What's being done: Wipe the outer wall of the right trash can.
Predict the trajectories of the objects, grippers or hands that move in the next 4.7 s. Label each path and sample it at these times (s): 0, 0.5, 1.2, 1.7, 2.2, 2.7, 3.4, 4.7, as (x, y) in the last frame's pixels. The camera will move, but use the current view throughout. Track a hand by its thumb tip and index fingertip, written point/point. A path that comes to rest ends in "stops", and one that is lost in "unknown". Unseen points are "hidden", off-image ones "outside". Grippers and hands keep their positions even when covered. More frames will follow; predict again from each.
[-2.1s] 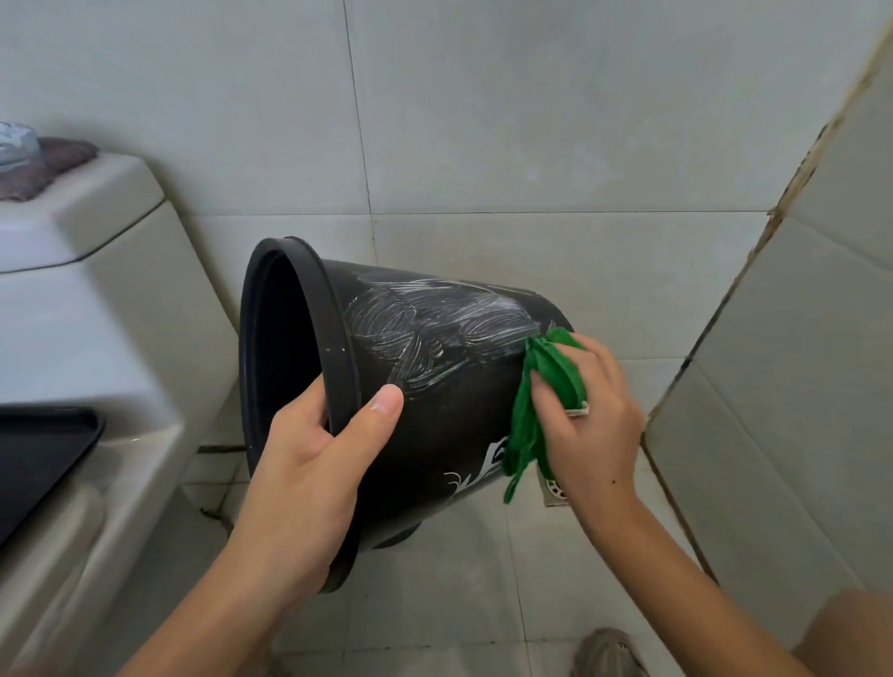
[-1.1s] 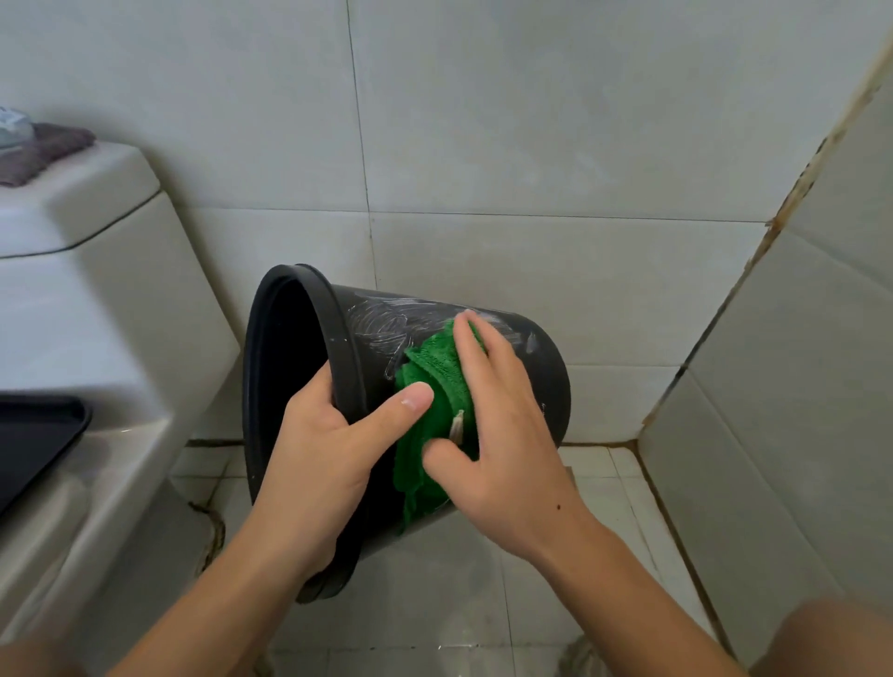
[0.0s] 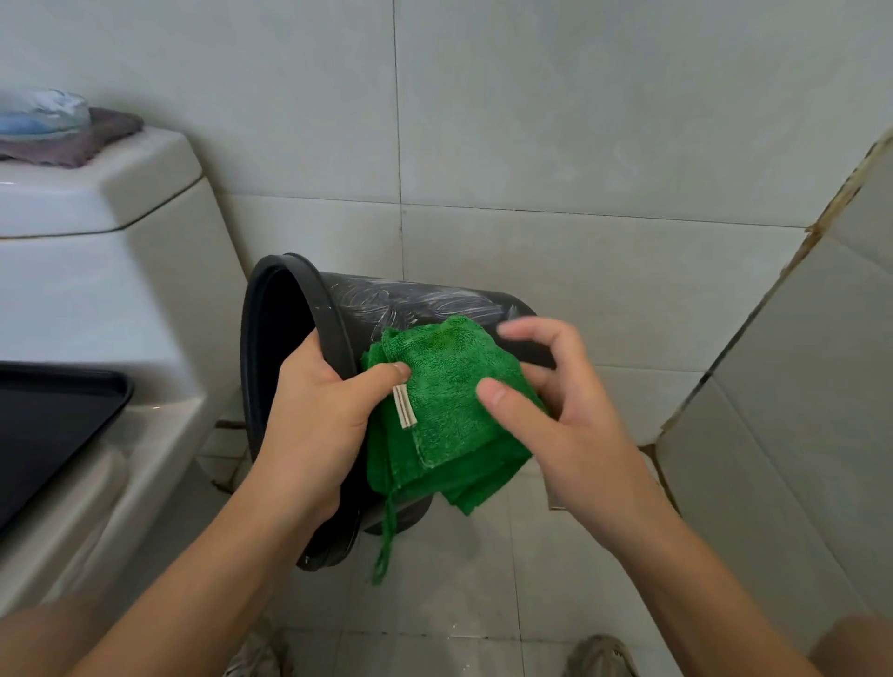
black plastic trash can: (391, 398) (410, 412) (424, 446) (420, 444) (411, 449) (412, 440) (455, 442) (434, 457)
green cleaning cloth: (446, 412) (565, 384) (524, 430) (522, 429) (521, 422) (533, 439) (538, 444) (493, 451)
left hand: (403, 368)/(401, 324) (435, 361)/(358, 259) (531, 440)/(528, 350) (468, 397)/(512, 352) (428, 371)/(464, 369) (444, 397)/(487, 396) (467, 415)/(510, 394) (449, 393)/(468, 373)
right hand: (467, 392)/(489, 350) (573, 353)/(575, 279) (492, 359)/(493, 350) (502, 373)/(498, 320) (623, 371)/(575, 335) (632, 326)/(603, 335) (564, 385)/(600, 334) (451, 429)/(467, 380)

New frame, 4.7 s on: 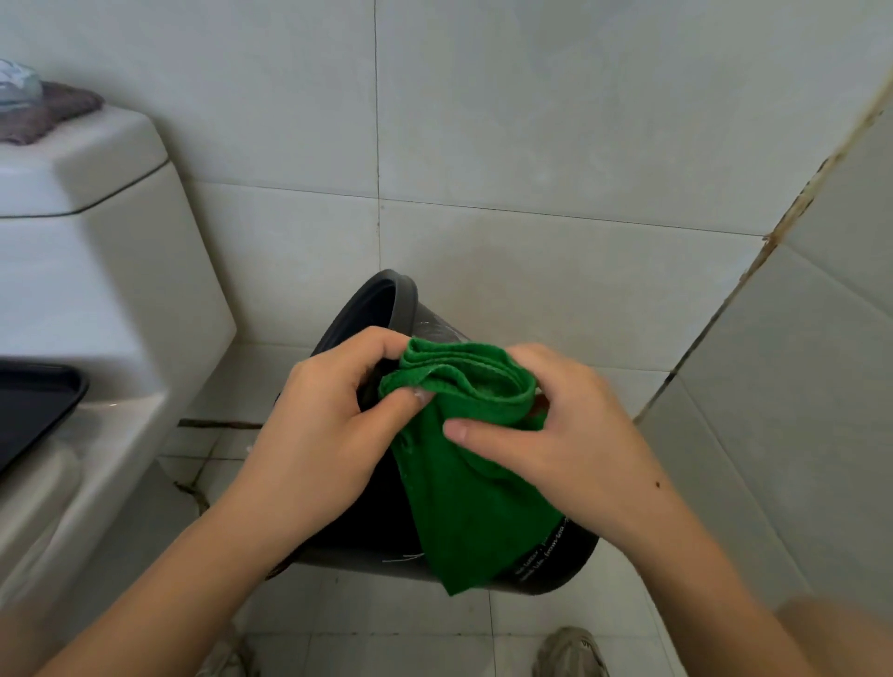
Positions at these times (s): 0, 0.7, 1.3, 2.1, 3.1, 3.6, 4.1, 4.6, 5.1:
black plastic trash can: (412, 454) (408, 451) (421, 470) (413, 433) (427, 358) (428, 362) (420, 392) (406, 406) (405, 390)
green cleaning cloth: (472, 447) (545, 481) (490, 452) (462, 391) (452, 390) (589, 345) (576, 377) (556, 395) (569, 381)
left hand: (428, 388)/(447, 368) (425, 392)/(440, 342) (404, 420)/(483, 411) (410, 394)/(437, 358) (404, 381)/(442, 334) (358, 356)/(377, 279) (371, 337)/(366, 297) (357, 390)/(387, 353) (340, 441)/(380, 369)
right hand: (430, 425)/(446, 376) (507, 405)/(493, 378) (490, 338)/(501, 338) (485, 383)/(468, 319) (432, 398)/(484, 312) (604, 319)/(601, 292) (570, 354)/(584, 326) (543, 373)/(558, 345) (602, 352)/(597, 301)

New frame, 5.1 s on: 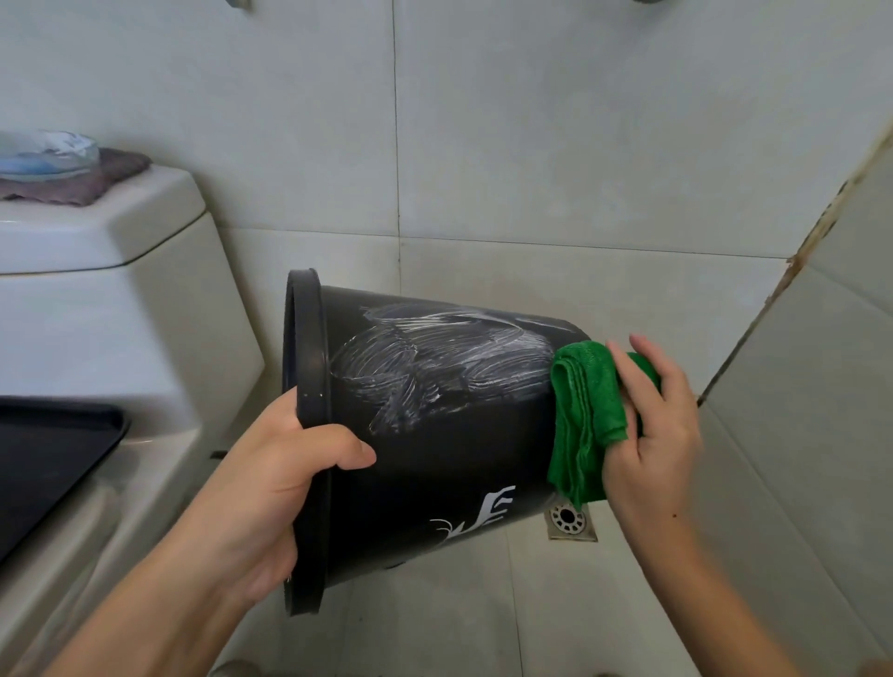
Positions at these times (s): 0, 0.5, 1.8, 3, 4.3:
black plastic trash can: (433, 433) (463, 431) (438, 432) (428, 430) (425, 412)
green cleaning cloth: (593, 416) (489, 446) (503, 434) (571, 422) (574, 406)
left hand: (372, 486)/(407, 411) (416, 516)/(437, 442) (477, 419)/(500, 408) (422, 413)/(460, 406) (426, 459)/(452, 434)
right hand: (625, 386)/(618, 335) (461, 456)/(474, 389) (476, 439)/(476, 384) (553, 399)/(561, 367) (558, 380)/(562, 354)

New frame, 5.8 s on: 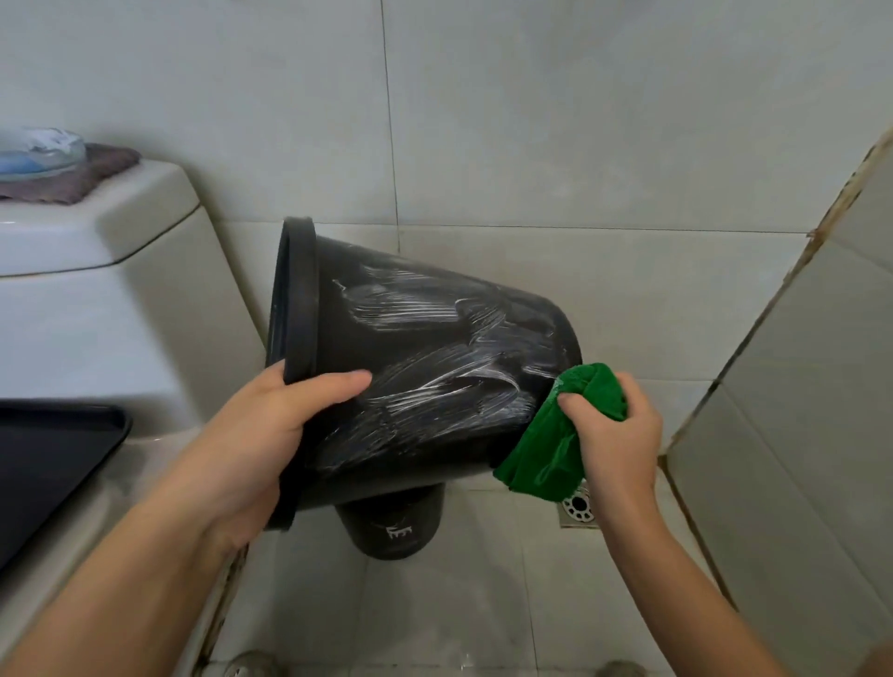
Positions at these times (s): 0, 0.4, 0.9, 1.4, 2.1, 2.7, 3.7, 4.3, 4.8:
black plastic trash can: (419, 377) (400, 416) (441, 467) (438, 459) (414, 424) (416, 415) (424, 398) (407, 413) (412, 392)
green cleaning cloth: (561, 433) (576, 391) (539, 373) (527, 367) (481, 413) (571, 389) (497, 429) (568, 396) (463, 441)
left hand: (390, 420)/(399, 365) (386, 415)/(388, 362) (404, 437)/(429, 407) (402, 448)/(432, 405) (366, 447)/(391, 393) (369, 432)/(386, 387) (379, 392)/(403, 357) (420, 419)/(418, 374) (409, 385)/(422, 358)
right hand: (559, 396)/(570, 392) (562, 352)/(582, 340) (541, 358)/(562, 311) (489, 373)/(526, 311) (454, 456)/(479, 372) (549, 389)/(563, 344) (475, 440)/(488, 393) (542, 379)/(565, 345) (444, 439)/(450, 391)

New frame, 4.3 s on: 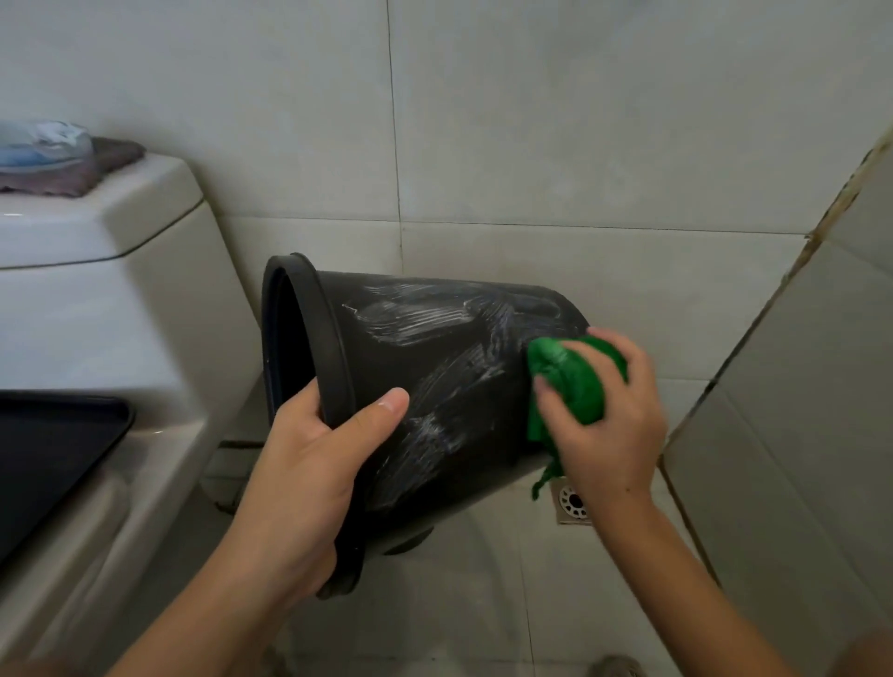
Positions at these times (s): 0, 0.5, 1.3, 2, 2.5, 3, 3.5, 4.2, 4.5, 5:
black plastic trash can: (412, 405) (417, 385) (395, 443) (396, 433) (406, 411) (407, 393) (408, 372) (421, 386) (405, 395) (389, 402)
green cleaning cloth: (568, 391) (465, 433) (458, 445) (433, 491) (442, 473) (464, 438) (491, 429) (583, 404) (582, 415) (587, 423)
left hand: (424, 411)/(422, 367) (414, 377)/(426, 352) (401, 386)/(423, 374) (395, 392)/(411, 373) (408, 394)/(434, 385) (462, 417)/(471, 411) (472, 422)/(477, 412) (408, 429)/(439, 388) (413, 443)/(454, 420) (378, 473)/(413, 357)
right hand: (542, 374)/(566, 341) (447, 431)/(453, 385) (436, 444)/(431, 397) (409, 475)/(404, 447) (416, 468)/(410, 424) (445, 430)/(448, 387) (469, 426)/(473, 383) (561, 391)/(567, 359) (568, 381)/(584, 365) (569, 387)/(571, 386)

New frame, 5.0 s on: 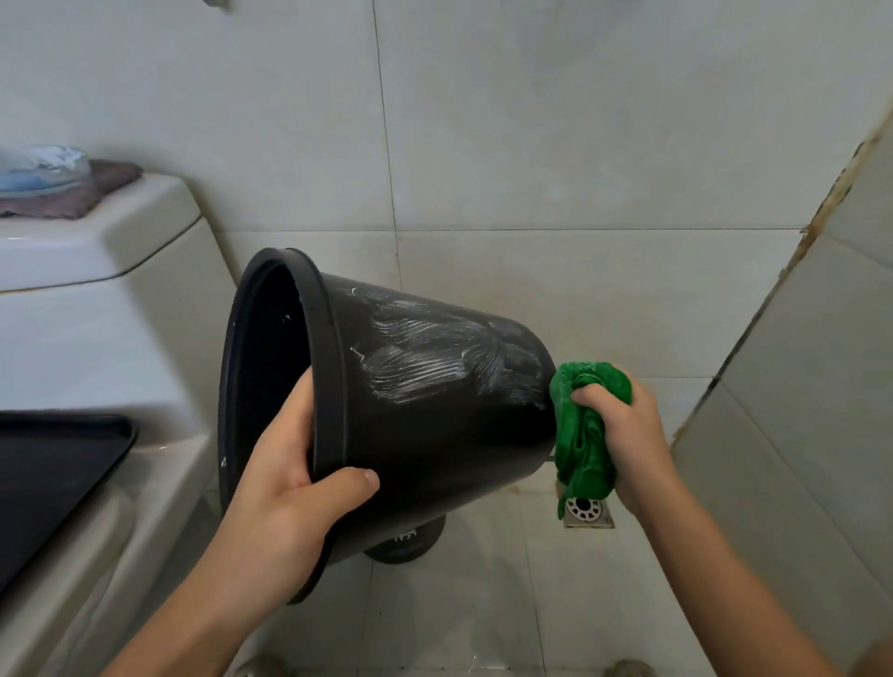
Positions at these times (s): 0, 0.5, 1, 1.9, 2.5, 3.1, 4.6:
black plastic trash can: (384, 412) (382, 425) (388, 401) (406, 410) stops
green cleaning cloth: (586, 426) (574, 447) (573, 439) (564, 409) (491, 453) (497, 435) (450, 477)
left hand: (376, 483)/(406, 367) (306, 342)/(342, 372) (326, 403)/(353, 346) (349, 480)/(382, 384) (366, 472)/(398, 394) (397, 467)/(424, 388) (451, 404)/(440, 386)
right hand: (567, 390)/(569, 389) (560, 413)/(560, 410) (559, 405)/(563, 406) (541, 403)/(554, 370) (466, 452)/(482, 406) (473, 431)/(482, 383) (426, 457)/(423, 422)

